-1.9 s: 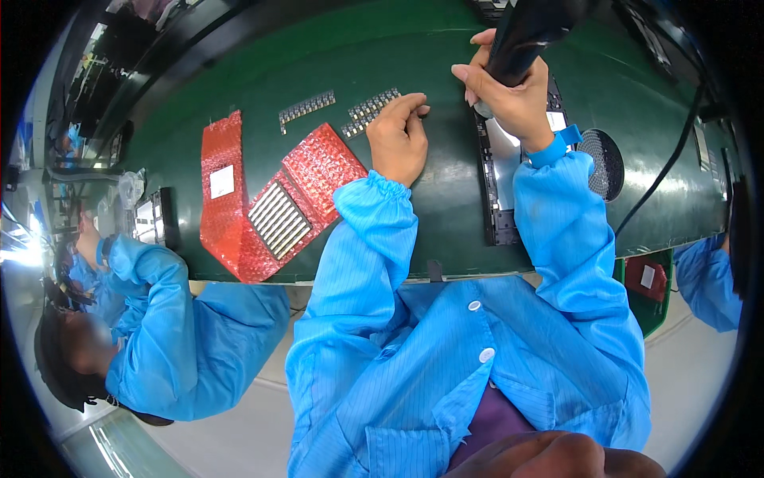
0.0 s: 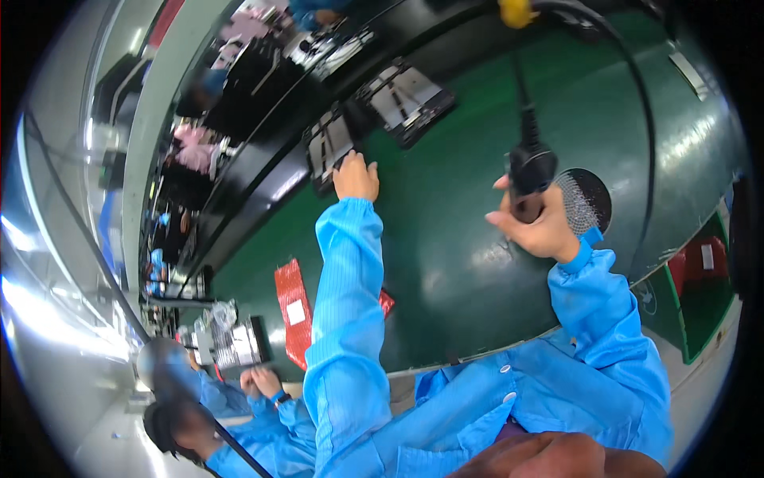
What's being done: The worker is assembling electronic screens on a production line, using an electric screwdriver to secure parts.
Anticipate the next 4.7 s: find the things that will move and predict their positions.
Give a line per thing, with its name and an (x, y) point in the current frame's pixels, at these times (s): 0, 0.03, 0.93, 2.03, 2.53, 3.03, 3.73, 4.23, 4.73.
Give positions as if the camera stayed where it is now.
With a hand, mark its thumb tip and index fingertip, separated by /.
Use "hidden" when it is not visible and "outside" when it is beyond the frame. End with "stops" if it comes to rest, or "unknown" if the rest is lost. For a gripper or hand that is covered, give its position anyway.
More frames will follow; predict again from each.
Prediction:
black electric screwdriver: (530, 177) (527, 179) (500, 184) (541, 159) (540, 169) (584, 176) (630, 127) (647, 136) (674, 119)
black and silver screen panel: (330, 148) (330, 148) (319, 148) (476, 253) (469, 254) (475, 257) (485, 244) (483, 218) (483, 218)
left hand: (373, 163)/(361, 158) (384, 158)/(369, 150) (354, 136)/(349, 120) (432, 265)/(410, 245) (451, 259)/(427, 229) (456, 292)/(421, 257) (438, 242)/(417, 206) (527, 217)/(504, 176) (606, 242)/(585, 164)
right hand: (495, 216)/(503, 190) (492, 218)/(502, 195) (488, 217)/(495, 196) (523, 217)/(500, 164) (526, 224)/(495, 171) (559, 240)/(526, 169) (583, 141)/(594, 111) (599, 148)/(610, 110) (630, 124)/(642, 94)

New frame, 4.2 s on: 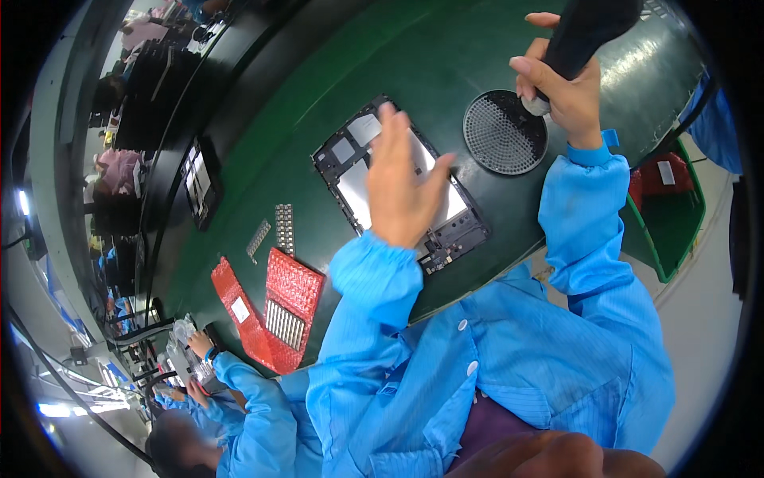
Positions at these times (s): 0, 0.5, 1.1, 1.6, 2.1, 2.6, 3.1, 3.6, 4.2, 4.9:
black electric screwdriver: (578, 42) (612, 24) (620, 30) (611, 27) (599, 22) (578, 20) (570, 14) (566, 12) (575, 23) (520, 31)
black and silver screen panel: (400, 185) (400, 185) (400, 185) (400, 185) (400, 185) (400, 185) (400, 185) (400, 185) (400, 185) (419, 185)
round black screw tray: (505, 131) (508, 129) (496, 79) (489, 65) (482, 56) (473, 57) (490, 106) (509, 139) stops
left hand: (442, 155)/(403, 114) (546, 166)/(504, 84) (524, 106)/(478, 33) (519, 89)/(464, 17) (514, 83)/(461, 14) (505, 70)/(449, 13) (471, 71)/(443, 80) (475, 155)/(462, 157) (335, 187)/(305, 173) (360, 176)/(328, 154)
right hand: (516, 61)/(524, 18) (553, 32)/outside (567, 29)/(585, 5) (561, 30)/(576, 5) (551, 28)/(566, 3) (535, 30)/(548, 4) (531, 28)/(548, 16) (527, 26)/(549, 21) (590, 33)/outside (545, 40)/(481, 20)

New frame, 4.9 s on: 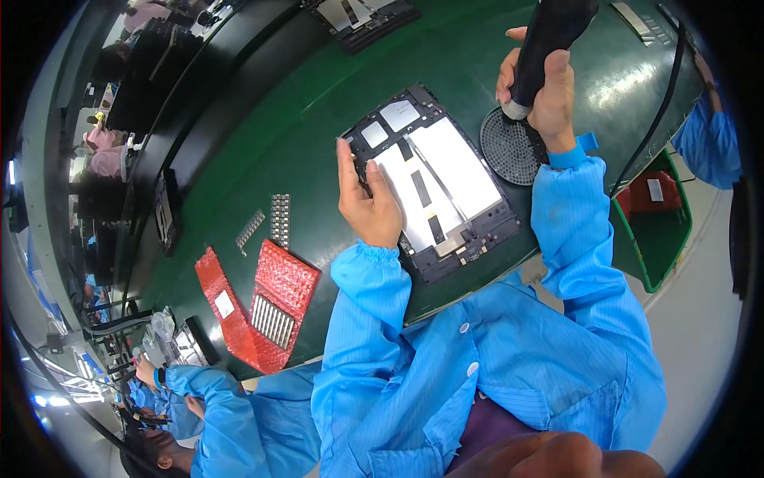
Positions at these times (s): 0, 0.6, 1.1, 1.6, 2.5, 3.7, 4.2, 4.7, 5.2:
black electric screwdriver: (544, 45) (533, 50) (562, 58) (424, 92) (339, 112) (562, 60) (528, 65) (527, 63) (551, 62)
left hand: (368, 168)/(337, 144) (364, 167)/(360, 157) (371, 190)/(370, 186) (383, 174)/(377, 170) (380, 174)/(381, 175) (369, 182)/(368, 184) (362, 184)/(362, 186) (361, 191)/(363, 187) (379, 184)/(381, 182)
right hand: (569, 56)/(507, 31) (552, 56)/(498, 42) (600, 66)/(519, 25) (475, 101)/(364, 68) (345, 110)/(311, 105) (593, 72)/(519, 38) (600, 89)/(513, 50) (597, 102)/(513, 52) (634, 80)/(514, 9)

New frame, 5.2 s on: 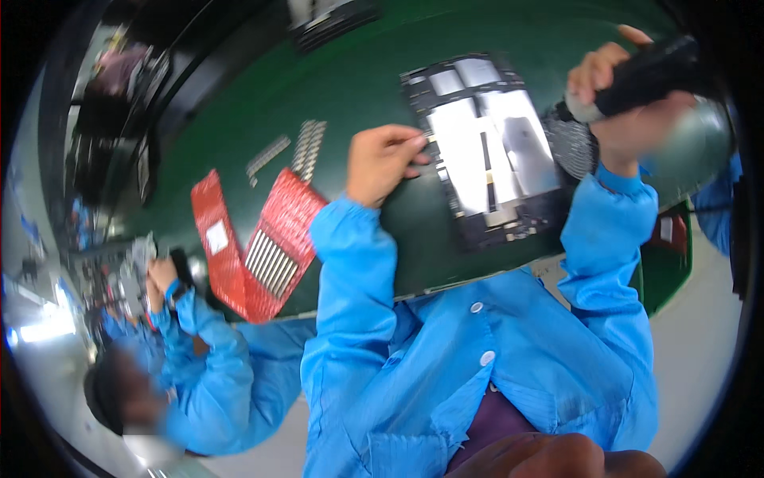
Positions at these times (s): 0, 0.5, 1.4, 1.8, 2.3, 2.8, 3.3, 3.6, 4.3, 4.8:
black electric screwdriver: (639, 78) (427, 37) (420, 43) (413, 52) (548, 25) (614, 66) (519, 67) (477, 73) (584, 43) (598, 65)
black and silver screen panel: (487, 149) (487, 149) (487, 149) (487, 149) (487, 149) (462, 110) (308, 16) stops
black and silver screen panel: (328, 17) (328, 17) (328, 17) (328, 17) (328, 17) (328, 17) (328, 17) (253, 38) (379, 116) (459, 144)
left hand: (421, 138)/(422, 137) (424, 136)/(425, 135) (425, 135)/(426, 135) (421, 136)/(424, 134) (414, 133)/(416, 130) (479, 199)/(478, 169) (287, 58)/(284, 40) (245, 95)/(242, 68) (367, 176)/(360, 130) (399, 192)/(377, 165)
right hand: (699, 123)/(620, 21) (518, 28)/(415, 19) (448, 49)/(385, 44) (428, 52)/(380, 47) (596, 43)/outside (549, 70)/(561, 20) (474, 100)/(490, 59) (458, 117)/(466, 64) (528, 55)/(543, 17) (555, 62)/(566, 29)

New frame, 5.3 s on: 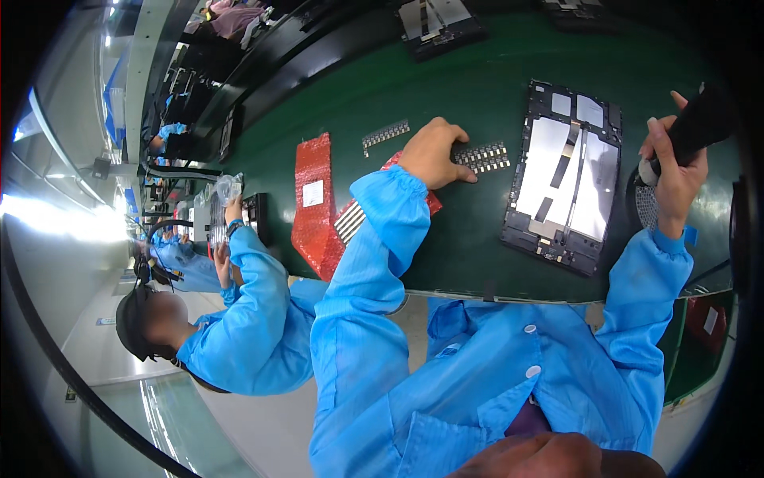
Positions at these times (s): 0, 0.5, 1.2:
left hand: (469, 174)/(467, 141) (453, 168)/(452, 156) (555, 197)/(548, 199)
right hand: (654, 124)/(667, 93) (651, 130)/(671, 99) (703, 158)/(717, 142)

